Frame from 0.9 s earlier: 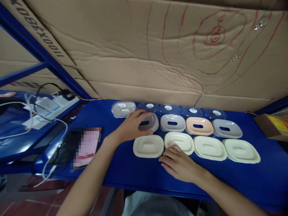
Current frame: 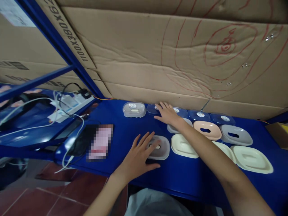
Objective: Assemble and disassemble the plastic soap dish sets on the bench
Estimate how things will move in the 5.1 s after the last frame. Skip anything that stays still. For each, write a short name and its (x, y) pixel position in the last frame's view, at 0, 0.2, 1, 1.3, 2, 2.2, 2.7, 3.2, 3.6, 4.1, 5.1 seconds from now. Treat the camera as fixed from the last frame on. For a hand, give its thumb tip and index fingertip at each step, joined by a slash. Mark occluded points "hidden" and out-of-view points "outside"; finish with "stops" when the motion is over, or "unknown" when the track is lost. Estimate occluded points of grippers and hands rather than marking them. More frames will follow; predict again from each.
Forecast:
gray slotted soap tray: (158, 148) (154, 148) (151, 149) (152, 151) (154, 152) (152, 147) (156, 118) (159, 115) (159, 114) (157, 113) (157, 112)
clear soap dish lid: (153, 109) (154, 111) (152, 146) (153, 149) (155, 149) (153, 145) (156, 116) (160, 112) (160, 112) (158, 110) (158, 110)
cream soap dish base: (184, 146) (184, 146) (184, 146) (184, 146) (184, 146) (184, 146) (186, 144) (187, 145) (181, 146) (177, 146) (174, 149)
left hand: (157, 164)/(160, 142) (150, 164)/(152, 141) (148, 161)/(141, 134) (149, 164)/(147, 136) (153, 165)/(152, 138) (149, 160)/(147, 134) (153, 125)/(152, 107) (155, 121)/(154, 105) (156, 120)/(155, 107) (152, 116)/(153, 105) (152, 115)/(152, 106)
right hand: (155, 116)/(156, 106) (154, 118)/(156, 108) (155, 159)/(154, 142) (154, 163)/(154, 144) (156, 168)/(155, 145) (163, 170)/(160, 145) (172, 160)/(169, 147) (172, 160)/(170, 148) (175, 163)/(170, 150) (179, 160)/(175, 151) (179, 155)/(178, 147)

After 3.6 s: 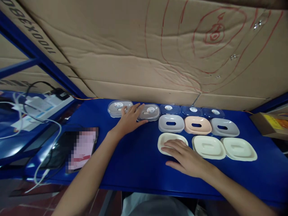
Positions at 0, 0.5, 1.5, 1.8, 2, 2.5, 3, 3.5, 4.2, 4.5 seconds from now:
cream soap dish base: (173, 144) (171, 141) (169, 150) (170, 152) (170, 152) (171, 146) (171, 148) (167, 143) (172, 152) hidden
gray slotted soap tray: (171, 124) (171, 124) (171, 124) (171, 124) (171, 124) (171, 124) (171, 124) (180, 129) (171, 146) (169, 148)
left hand: (146, 119)/(144, 105) (142, 115)/(142, 104) (141, 114)/(141, 104) (141, 115)/(141, 104) (143, 116)/(141, 103) (163, 163)/(169, 132) (161, 165)/(172, 141) (159, 162)/(164, 138) (163, 163)/(169, 131) (163, 168)/(170, 135)
right hand: (167, 163)/(161, 150) (171, 159)/(167, 150) (171, 154)/(170, 146) (171, 154)/(169, 147) (172, 154)/(170, 147) (181, 140)/(179, 136) (175, 133)/(170, 114) (181, 141)/(182, 120) (176, 160)/(171, 139) (173, 161)/(168, 139)

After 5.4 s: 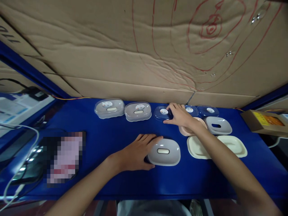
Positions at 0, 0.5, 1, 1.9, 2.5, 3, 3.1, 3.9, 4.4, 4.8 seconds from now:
gray slotted soap tray: (164, 152) (164, 150) (162, 152) (164, 146) (165, 148) (166, 148) (165, 147) (165, 147) (165, 138) (165, 115)
clear soap dish lid: (165, 113) (170, 144) (163, 149) (164, 144) (164, 145) (165, 145) (165, 145) (165, 144) (165, 136) (165, 114)
cream soap dish base: (199, 147) (199, 147) (199, 147) (199, 147) (199, 147) (199, 147) (199, 147) (199, 147) (199, 141) (201, 148)
left hand: (153, 167)/(164, 138) (155, 169)/(162, 132) (157, 168)/(165, 134) (161, 165)/(163, 131) (158, 165)/(164, 133) (158, 160)/(163, 134) (157, 159)/(164, 134) (161, 162)/(165, 133) (160, 148)/(163, 127) (161, 122)/(163, 107)
right hand: (164, 120)/(166, 110) (174, 158)/(175, 137) (164, 165)/(163, 142) (168, 159)/(169, 130) (169, 161)/(169, 132) (170, 160)/(171, 132) (169, 160)/(171, 132) (171, 162)/(172, 133) (184, 151)/(183, 128) (192, 163)/(189, 148)

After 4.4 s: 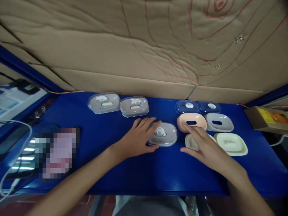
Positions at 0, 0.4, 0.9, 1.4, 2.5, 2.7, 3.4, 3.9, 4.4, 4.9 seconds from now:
gray slotted soap tray: (162, 135) (163, 111) stops
clear soap dish lid: (162, 133) (163, 109) stops
cream soap dish base: (197, 142) (197, 147) (167, 147) (164, 147) hidden hidden (198, 149) (200, 148) (170, 157) hidden
peach slotted soap tray: (192, 122) (192, 122) (191, 122) (185, 128) (167, 149) (167, 150) (169, 138) (167, 135) (168, 140) (167, 144)
left hand: (157, 145)/(160, 123) (159, 117)/(161, 102) (162, 160)/(167, 138) (156, 159)/(163, 131) (158, 167)/(166, 134) (157, 162)/(166, 136) (156, 154)/(161, 132) (162, 150)/(163, 131) (162, 157)/(165, 134) (158, 159)/(164, 137)
right hand: (182, 149)/(182, 125) (190, 160)/(187, 145) (193, 130)/(193, 115) (188, 140)/(190, 119) (174, 161)/(171, 136) (175, 161)/(172, 138) (180, 140)/(177, 125) (202, 150)/(199, 135) (184, 143)/(182, 131) (178, 154)/(173, 127)

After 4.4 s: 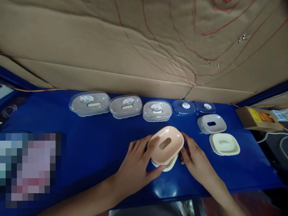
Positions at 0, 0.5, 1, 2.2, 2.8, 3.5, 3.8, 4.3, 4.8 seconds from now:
gray slotted soap tray: (158, 112) (158, 112) (158, 112) (158, 112) (158, 112) (158, 112) (158, 112) (158, 106) (157, 104)
clear soap dish lid: (158, 109) (158, 109) (158, 109) (158, 109) (158, 109) (158, 109) (158, 109) (158, 103) (157, 101)
peach slotted soap tray: (166, 145) (164, 149) (162, 146) (162, 150) (161, 155) (164, 155) (166, 153) (188, 131) (183, 109)
clear soap dish lid: (184, 107) (184, 107) (184, 107) (188, 129) (164, 155) (165, 153) (167, 151) (190, 129) (184, 107)
left hand: (160, 163)/(163, 139) (155, 164)/(162, 142) (154, 159)/(159, 137) (145, 162)/(157, 141) (155, 168)/(158, 137) (157, 175)/(160, 138) (160, 174)/(162, 134) (151, 112)/(158, 109) (150, 131)/(157, 124)
right hand: (182, 147)/(179, 133) (175, 158)/(171, 130) (172, 156)/(169, 129) (184, 138)/(185, 118) (169, 167)/(154, 150) (177, 168)/(170, 135) (177, 167)/(167, 140) (196, 139)/(191, 120) (208, 117)/(202, 104)

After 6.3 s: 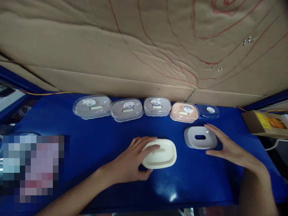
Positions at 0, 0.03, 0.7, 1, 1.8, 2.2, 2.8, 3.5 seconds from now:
gray slotted soap tray: (201, 137) (200, 137) (164, 151) stops
clear soap dish lid: (208, 112) (208, 112) (208, 112) (208, 112) (208, 112) (208, 112) (211, 117) (196, 142)
left hand: (148, 165)/(160, 148) (148, 165)/(159, 148) (152, 167)/(153, 137) (150, 167)/(153, 137) (150, 165)/(157, 139) (153, 166)/(159, 139) (151, 166)/(159, 140) (151, 168)/(156, 134)
right hand: (206, 147)/(206, 125) (205, 147)/(205, 125) (167, 167)/(170, 136) (164, 169)/(167, 137) (164, 164)/(166, 138) (169, 168)/(168, 137) (209, 126)/(213, 114) (196, 155)/(204, 131)

